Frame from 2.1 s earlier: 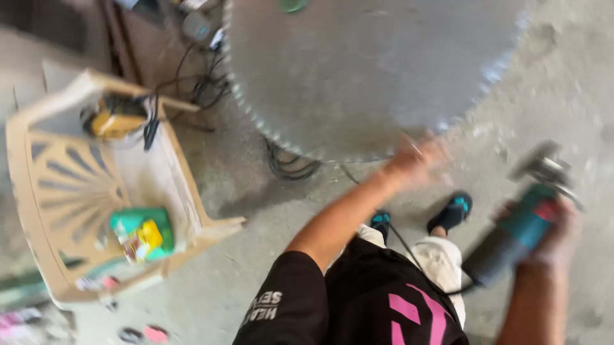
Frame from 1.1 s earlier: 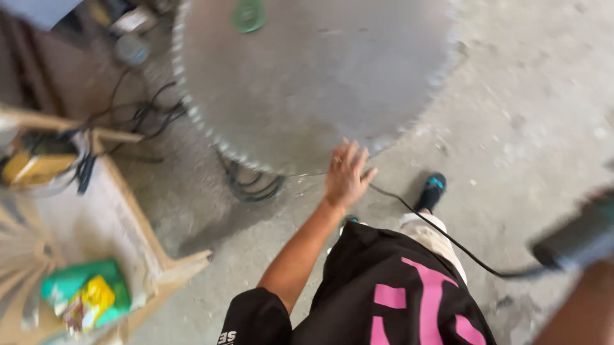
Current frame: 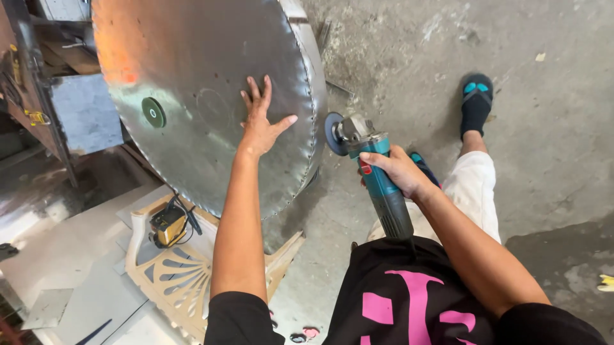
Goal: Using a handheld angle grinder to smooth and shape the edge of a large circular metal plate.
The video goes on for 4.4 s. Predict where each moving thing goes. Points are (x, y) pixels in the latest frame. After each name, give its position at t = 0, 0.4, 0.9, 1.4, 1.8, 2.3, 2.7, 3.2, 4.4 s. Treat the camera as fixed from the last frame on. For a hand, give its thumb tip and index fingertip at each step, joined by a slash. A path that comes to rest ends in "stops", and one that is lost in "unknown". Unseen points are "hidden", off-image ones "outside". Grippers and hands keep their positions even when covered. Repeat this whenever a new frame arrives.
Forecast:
teal corded angle grinder: (377, 174) (373, 162) (375, 138) (369, 113) (374, 156) (376, 129) (381, 103) (369, 64) (367, 73)
large circular metal plate: (209, 96) (213, 75) (207, 60) (208, 62) (211, 65) (204, 59) (201, 54) (200, 60) (198, 61)
left hand: (298, 121)/(267, 77) (301, 111)/(269, 63) (302, 116)/(271, 68) (302, 118)/(272, 71) (303, 112)/(272, 65) (302, 119)/(273, 72) (301, 122)/(274, 75) (301, 121)/(275, 73) (301, 125)/(273, 78)
right hand: (366, 154)/(362, 157) (356, 143)/(356, 144) (356, 123)/(358, 127) (351, 92)/(353, 100) (357, 137)/(359, 145) (359, 109)/(360, 119) (359, 86)/(363, 96) (345, 42)/(350, 50) (345, 48)/(348, 63)

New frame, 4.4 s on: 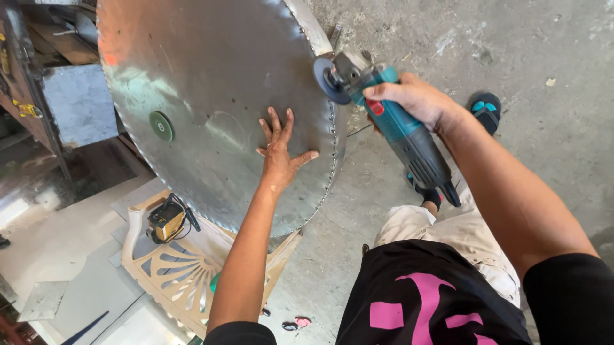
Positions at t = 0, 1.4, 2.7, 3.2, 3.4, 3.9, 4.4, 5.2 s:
teal corded angle grinder: (391, 117) (395, 159) (412, 93) (400, 182) (397, 183) (400, 179) (400, 153) (382, 177)
large circular metal plate: (219, 105) (219, 114) (218, 170) (222, 201) stops
left hand: (318, 156)/(291, 110) (319, 146)/(289, 101) (341, 200)/(314, 187) (379, 198)/(401, 193) (373, 199)/(398, 197) (375, 188)/(396, 193) (369, 164)/(394, 168) (353, 192)/(376, 190)
right hand: (370, 95)/(370, 102) (380, 139)/(376, 145) (385, 106)/(422, 75) (387, 196)/(413, 167) (386, 198)/(411, 168) (382, 190)/(409, 162) (381, 164)/(406, 133) (368, 189)/(391, 158)

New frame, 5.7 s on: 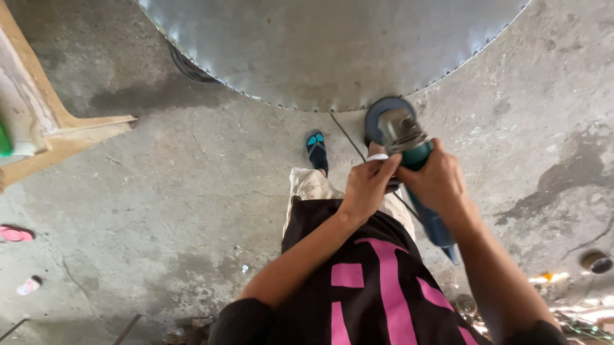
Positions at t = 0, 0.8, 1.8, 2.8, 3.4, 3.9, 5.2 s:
teal corded angle grinder: (416, 163) (426, 156) (429, 144) (334, 129) (432, 153) (466, 173) (397, 80)
large circular metal plate: (331, 40) (331, 40) (331, 40) (331, 40) outside outside outside
left hand: (391, 158)/(397, 167) (402, 151)/(411, 161) (384, 150)/(380, 138) (310, 140)/(331, 148) (256, 74)/(223, 43) (183, 47)/(141, 25) outside
right hand: (391, 168)/(419, 154) (402, 161)/(438, 148) (402, 147)/(443, 138) (319, 144)/(351, 117) (408, 145)/(429, 140) (454, 165)/(464, 174) (402, 52)/(389, 62)

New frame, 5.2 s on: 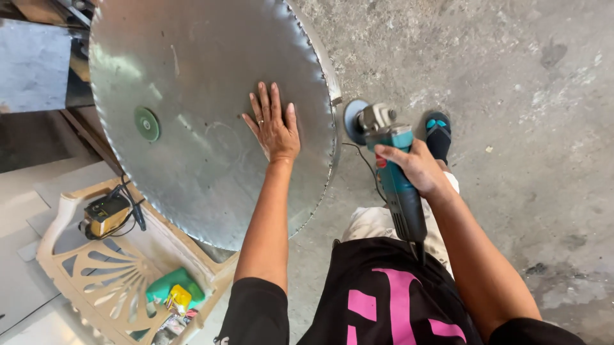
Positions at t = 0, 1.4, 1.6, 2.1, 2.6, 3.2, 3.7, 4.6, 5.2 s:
teal corded angle grinder: (393, 168) (373, 162) (381, 168) (389, 154) (389, 108) (404, 120) (402, 97) (422, 88) (415, 59)
large circular metal plate: (213, 113) (208, 111) (208, 106) (222, 100) (230, 95) (225, 86) (227, 93) (248, 74) (245, 73)
left hand: (292, 106)/(274, 86) (285, 131)/(269, 112) (283, 119)/(266, 100) (283, 104)/(259, 92) (295, 120)/(273, 106) (297, 120)/(273, 107) (301, 115)/(278, 102) (298, 53)/(281, 43) (306, 83)/(291, 73)
right hand: (380, 150)/(382, 152) (355, 145)/(360, 153) (365, 154)/(371, 165) (370, 142)/(375, 148) (370, 97)/(373, 105) (385, 110)/(390, 122) (381, 85)/(383, 99) (398, 76)/(402, 87) (391, 54)/(395, 69)

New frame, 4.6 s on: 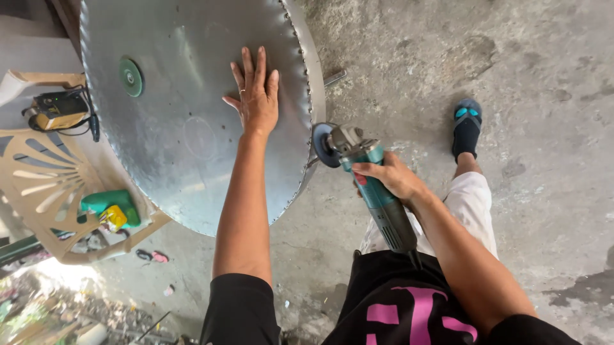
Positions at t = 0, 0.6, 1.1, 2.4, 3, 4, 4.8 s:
teal corded angle grinder: (372, 187) (378, 160) (376, 117) (382, 171) (390, 159) (361, 186) (354, 182)
large circular metal plate: (200, 105) (197, 122) (197, 125) (218, 186) (229, 208) (217, 212) (216, 205)
left hand: (275, 72)/(260, 49) (273, 110)/(261, 90) (280, 117)/(269, 97) (295, 186)/(284, 169) (308, 181)/(268, 180) (264, 170)/(251, 158) (265, 173)/(252, 161)
right hand: (356, 167)/(359, 171) (357, 147)/(359, 151) (354, 101)/(358, 111) (358, 163)/(364, 167) (364, 146)/(372, 153) (337, 179)/(348, 183) (332, 177)/(342, 181)

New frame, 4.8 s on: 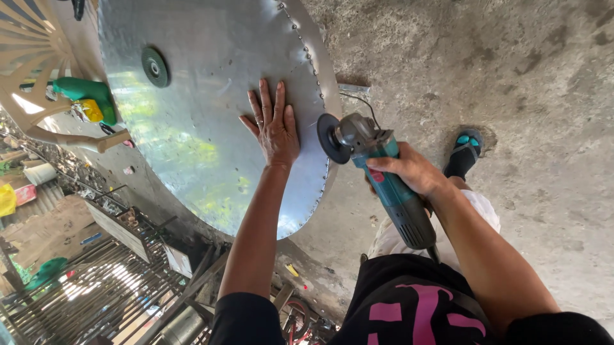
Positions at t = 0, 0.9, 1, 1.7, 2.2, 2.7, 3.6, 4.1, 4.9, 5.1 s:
teal corded angle grinder: (386, 179) (383, 167) (383, 170) (377, 173) (382, 159) (414, 174) (373, 232) (375, 216) (360, 179) (377, 175)
large circular metal plate: (216, 110) (209, 102) (211, 98) (217, 69) (216, 85) (216, 129) (220, 135) (213, 143) (207, 161) (201, 177)
left hand: (288, 106)/(280, 84) (285, 99)/(278, 76) (286, 92)/(279, 68) (283, 40)/(273, 17) (286, 72)/(277, 48) (327, 189)/(300, 150) (301, 120)/(287, 94) (293, 136)/(278, 112) (292, 173)/(272, 150) (300, 150)/(254, 141)
right hand: (371, 164)/(370, 168) (369, 152)/(367, 155) (369, 155)/(368, 157) (363, 154)/(364, 158) (369, 141)/(367, 146) (408, 152)/(401, 156) (360, 222)/(359, 216) (360, 205)/(360, 202) (343, 167)/(348, 170) (363, 161)/(364, 163)

